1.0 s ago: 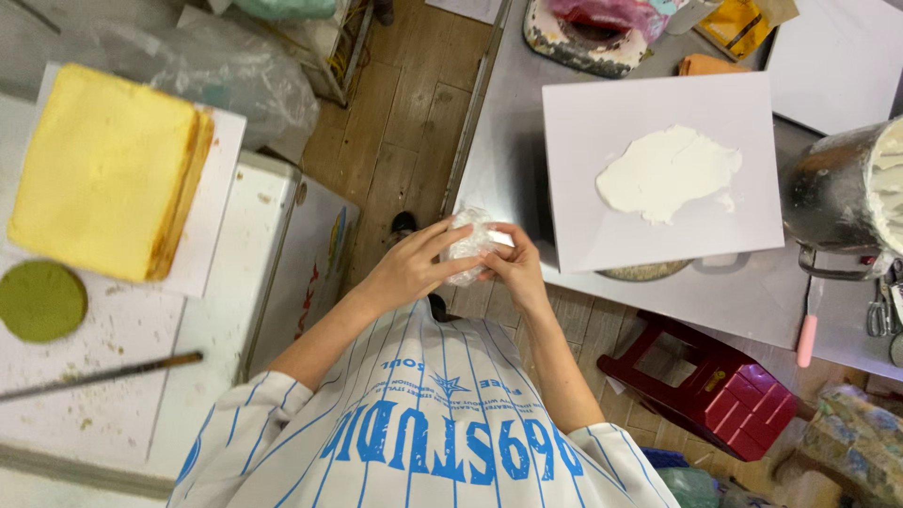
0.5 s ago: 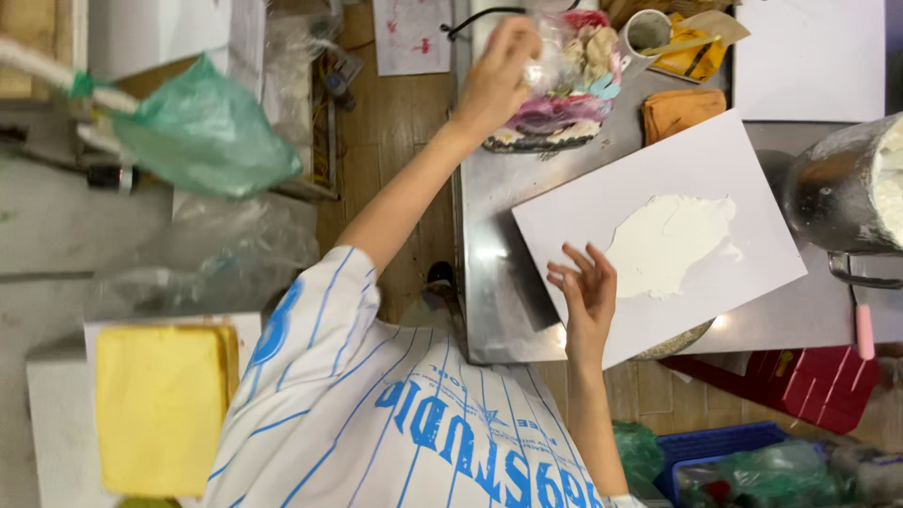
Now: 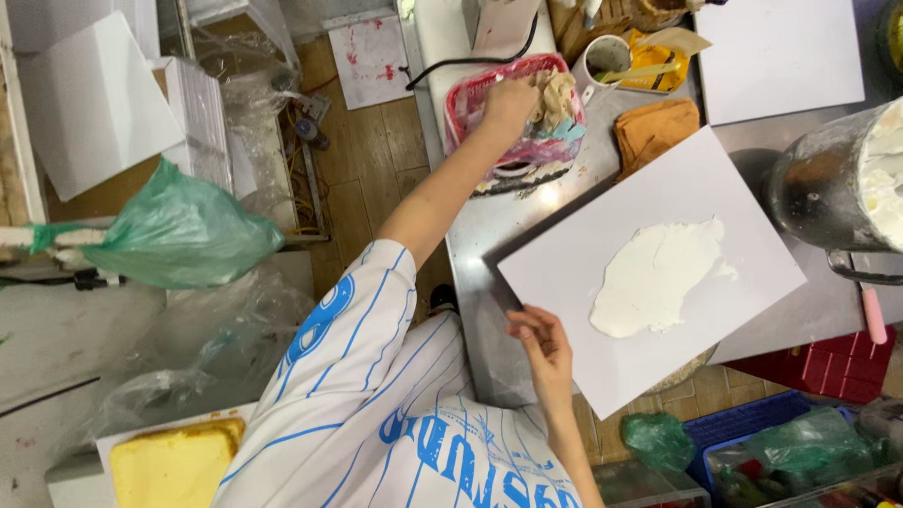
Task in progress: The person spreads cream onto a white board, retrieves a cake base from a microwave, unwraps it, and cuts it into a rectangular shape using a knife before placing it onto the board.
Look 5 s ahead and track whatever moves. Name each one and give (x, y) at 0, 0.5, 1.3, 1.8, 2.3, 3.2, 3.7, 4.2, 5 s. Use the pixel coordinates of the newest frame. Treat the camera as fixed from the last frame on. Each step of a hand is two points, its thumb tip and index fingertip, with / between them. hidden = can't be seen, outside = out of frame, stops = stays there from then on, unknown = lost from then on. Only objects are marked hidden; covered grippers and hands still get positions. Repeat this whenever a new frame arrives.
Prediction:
rectangular sponge cake sheet: (172, 471) (172, 471) (172, 471) (172, 471) (147, 429) (132, 437) (185, 449) (301, 392) (541, 104)
left hand: (519, 99)/(520, 100) (518, 101)/(524, 94) (329, 445)/(307, 444) outside (201, 474)/(200, 466) (159, 476)/(164, 460) (172, 479)/(177, 444) (242, 421)/(238, 378) (407, 159)/(418, 147)
right hand: (524, 330)/(527, 309) (518, 330)/(515, 313) (421, 428)/(429, 434) (241, 472)/(227, 474) (160, 342)/(136, 322) (136, 354)/(128, 343) (205, 374)/(200, 353) (400, 312)/(388, 281) (670, 7)/outside

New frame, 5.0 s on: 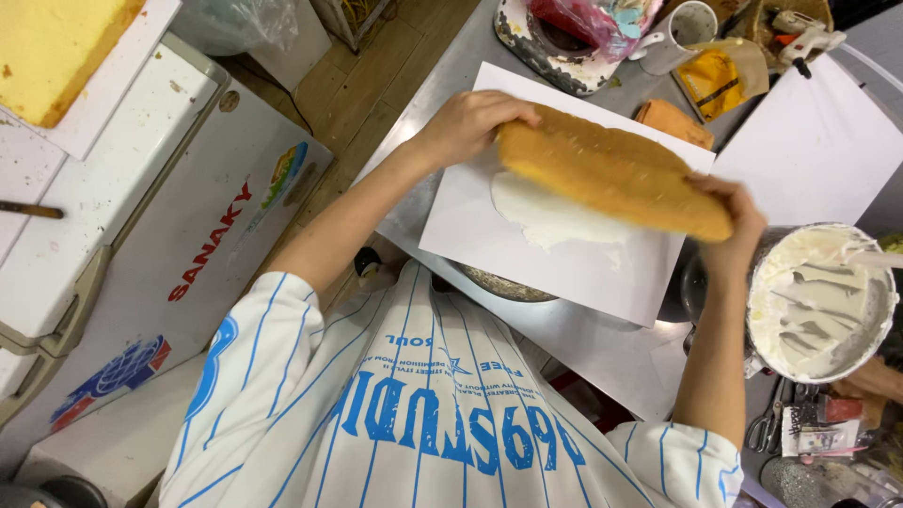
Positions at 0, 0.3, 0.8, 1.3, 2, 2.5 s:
rectangular sponge cake sheet: (612, 172) (568, 202) (549, 213) (541, 216) (549, 215) (511, 202)
white cake board with cream: (564, 202) (564, 202) (549, 223) (532, 222) (529, 214) (493, 202)
left hand: (508, 121)/(526, 121) (495, 167)/(500, 169) (479, 164)/(491, 130) (494, 175)/(501, 131) (497, 171)/(506, 131) (493, 208)/(503, 153)
right hand: (691, 202)/(698, 188) (637, 256)/(635, 245) (623, 300)/(650, 291) (594, 299)/(625, 299) (597, 303)/(622, 294) (561, 248)/(594, 228)

